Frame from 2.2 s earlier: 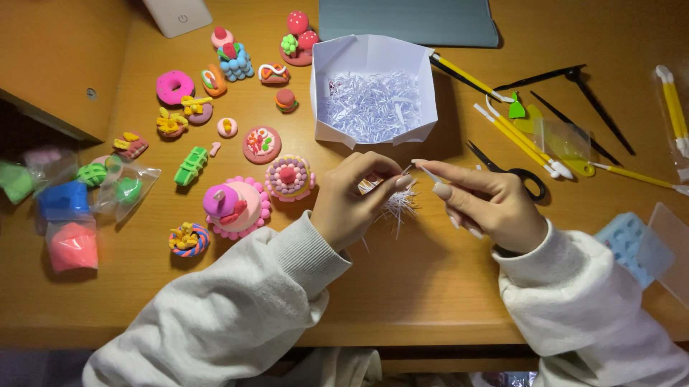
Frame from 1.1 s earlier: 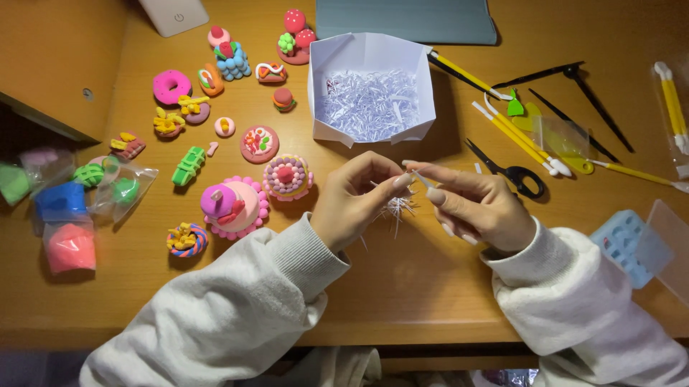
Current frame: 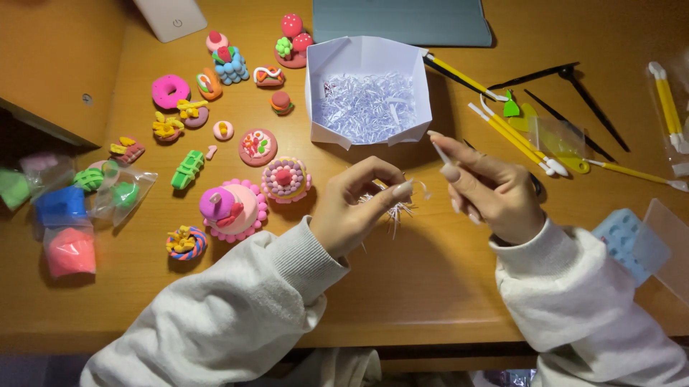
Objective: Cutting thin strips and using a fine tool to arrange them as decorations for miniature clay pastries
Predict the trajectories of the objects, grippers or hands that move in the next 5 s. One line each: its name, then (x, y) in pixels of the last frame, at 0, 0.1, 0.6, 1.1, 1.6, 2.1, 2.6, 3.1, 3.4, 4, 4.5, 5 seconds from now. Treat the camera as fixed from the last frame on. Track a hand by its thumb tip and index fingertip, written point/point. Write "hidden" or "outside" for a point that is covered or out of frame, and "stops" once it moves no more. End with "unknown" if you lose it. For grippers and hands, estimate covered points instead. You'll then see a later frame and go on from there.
white pointed sculpting tool: (442, 155) (428, 181) (436, 156) (430, 167) (447, 153) (442, 154) (431, 173) (421, 180) (440, 165) (439, 177) (434, 183) (449, 172)
thin white paper strip: (424, 188) (415, 180) (423, 172) hidden hidden hidden hidden hidden hidden hidden hidden hidden
thin white paper strip: hidden hidden hidden hidden hidden (405, 185) (406, 174) (406, 183) (414, 170) (414, 168) (408, 174) (420, 169)
left hand: (409, 186)/(406, 184) (402, 177)/(400, 176) (409, 178)/(407, 171) (351, 117)/(361, 123) (415, 169)/(417, 159) (395, 192)/(383, 191) (396, 180)/(389, 178) (398, 183)/(394, 183) (392, 182)/(388, 182) (410, 191)/(412, 165) (406, 187)/(405, 182) (402, 178)/(398, 176)
right hand: (447, 172)/(440, 137) (435, 194)/(422, 154) (440, 168)/(432, 139) (434, 179)/(420, 149) (452, 165)/(442, 136) (448, 168)/(438, 138) (441, 185)/(420, 153) (432, 193)/(415, 168) (448, 179)/(432, 150) (448, 192)/(430, 163) (443, 198)/(427, 169) (457, 187)/(438, 157)

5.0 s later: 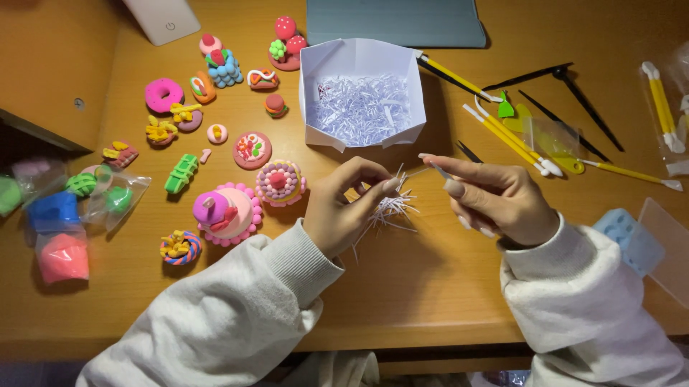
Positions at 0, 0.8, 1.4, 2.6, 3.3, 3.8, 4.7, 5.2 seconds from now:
white pointed sculpting tool: (444, 174) (451, 147) (443, 153) (433, 157) (438, 158) (442, 158) (447, 161) (428, 187)
thin white paper strip: (415, 171) (418, 193) (414, 190) (411, 153) hidden hidden hidden hidden
thin white paper strip: hidden hidden hidden hidden hidden (391, 170) (416, 169) (408, 181)
left hand: (397, 180)/(393, 179) (403, 192)/(398, 189) (402, 191)/(398, 187) (397, 160)/(395, 158) (407, 193)/(400, 180) (392, 191)/(382, 185) (394, 194)/(384, 190) (404, 190)/(403, 183)
right hand: (452, 189)/(433, 159) (454, 160)/(447, 128) (448, 167)/(439, 134) (439, 171)/(430, 142) (443, 170)/(431, 141) (449, 173)/(437, 138) (454, 175)/(440, 146) (436, 198)/(420, 173)

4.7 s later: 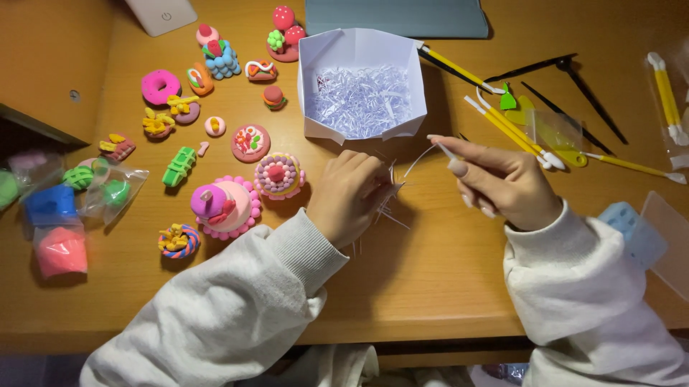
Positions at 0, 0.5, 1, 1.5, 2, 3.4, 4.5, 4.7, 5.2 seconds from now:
white pointed sculpting tool: (448, 153) (429, 178) (443, 168) (438, 151) (419, 183) (436, 151) (433, 166) (425, 177) (446, 157)
thin white paper strip: (417, 160) (408, 173) (414, 165) (417, 153) (405, 174) hidden hidden hidden hidden
left hand: (395, 186)/(384, 182) (404, 181)/(403, 174) (401, 175)/(396, 173) (407, 186)/(403, 186) (407, 181)/(401, 180) (362, 136)/(372, 119) (393, 163)/(403, 153) (410, 176)/(408, 168) (400, 171)/(395, 171)
right hand: (456, 167)/(442, 137) (437, 190)/(421, 164) (449, 180)/(433, 151) (444, 163)/(433, 136) (427, 194)/(412, 167) (443, 165)/(431, 138) (439, 177)/(426, 152) (433, 184)/(417, 164) (453, 173)/(443, 138)

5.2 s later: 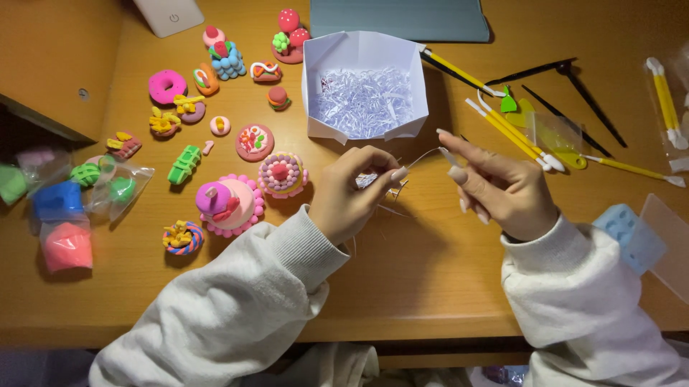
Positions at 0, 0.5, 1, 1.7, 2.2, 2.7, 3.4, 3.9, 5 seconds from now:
white pointed sculpting tool: (449, 157) (439, 157) (439, 156) (446, 150) (451, 149) (421, 109) (416, 125) (409, 169) (426, 156)
thin white paper strip: (423, 156) (424, 156) (425, 157) (422, 181) (440, 137) hidden hidden hidden hidden
left hand: (403, 170)/(399, 170) (410, 182)/(406, 179) (410, 187)/(407, 181) (411, 181)/(406, 179) (411, 183)/(406, 183) (381, 148)/(381, 146) (384, 189)/(370, 164) (372, 184)/(364, 175) (380, 179)/(368, 170)
right hand: (455, 173)/(446, 138) (446, 171)/(435, 139) (444, 170)/(434, 140) (451, 164)/(441, 132) (456, 161)/(447, 129) (427, 120)/(417, 78) (422, 137)/(409, 102) (418, 179)/(402, 159) (435, 165)/(419, 142)

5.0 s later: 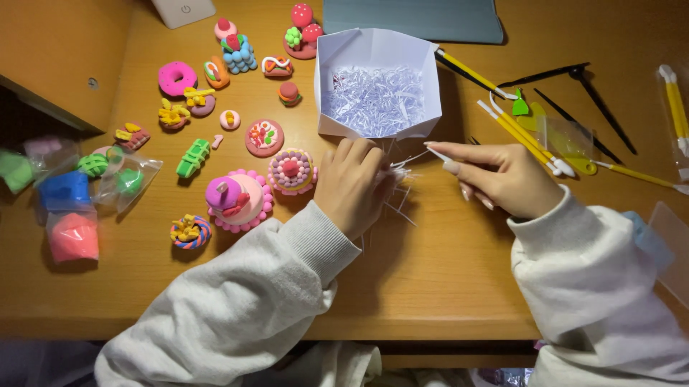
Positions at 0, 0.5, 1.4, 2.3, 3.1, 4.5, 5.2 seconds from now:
white pointed sculpting tool: (440, 157) (440, 173) (428, 174) (462, 139) (458, 139) (424, 159) (433, 161)
thin white paper strip: (410, 159) (416, 166) (414, 165) (433, 178) hidden hidden hidden
left hand: (392, 179)/(381, 170) (415, 173)/(414, 160) (416, 171)/(411, 166) (423, 183)/(418, 180) (367, 90)/(373, 99) (397, 163)/(390, 159) (411, 156)/(404, 156)
right hand: (449, 167)/(434, 143) (451, 186)/(435, 161) (435, 186)/(419, 155) (467, 154)/(459, 120) (461, 152)/(448, 121) (432, 170)/(413, 147) (445, 173)/(421, 142)

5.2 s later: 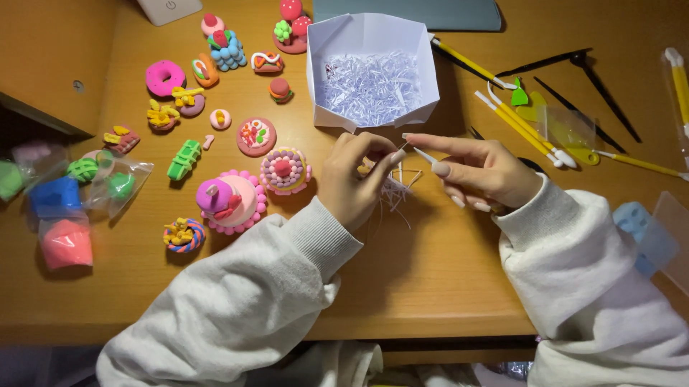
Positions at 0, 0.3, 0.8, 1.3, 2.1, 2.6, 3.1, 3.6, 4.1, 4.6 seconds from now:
white pointed sculpting tool: (426, 157) (420, 159) (445, 146) (447, 145) (431, 165) (431, 167) (430, 167) (428, 163) (445, 137) (425, 70)
thin white paper strip: (402, 154) (404, 152) (421, 148) (423, 147) (416, 152) (411, 154) (414, 151) (412, 148) (435, 120) hidden
left hand: (404, 154)/(396, 153) (406, 157)/(400, 157) (401, 146)/(408, 130) (414, 163)/(409, 161) (409, 157)/(407, 158) (405, 157)/(405, 157) (407, 156)/(405, 157) (404, 153)/(401, 154) (408, 157)/(407, 156) (405, 160)/(411, 157)
right hand: (440, 169)/(414, 138) (433, 171)/(410, 147) (458, 158)/(436, 128) (459, 156)/(438, 126) (440, 176)/(421, 140) (442, 178)/(423, 139) (440, 178)/(421, 137) (440, 176)/(420, 134) (451, 151)/(441, 116) (431, 81)/(424, 35)

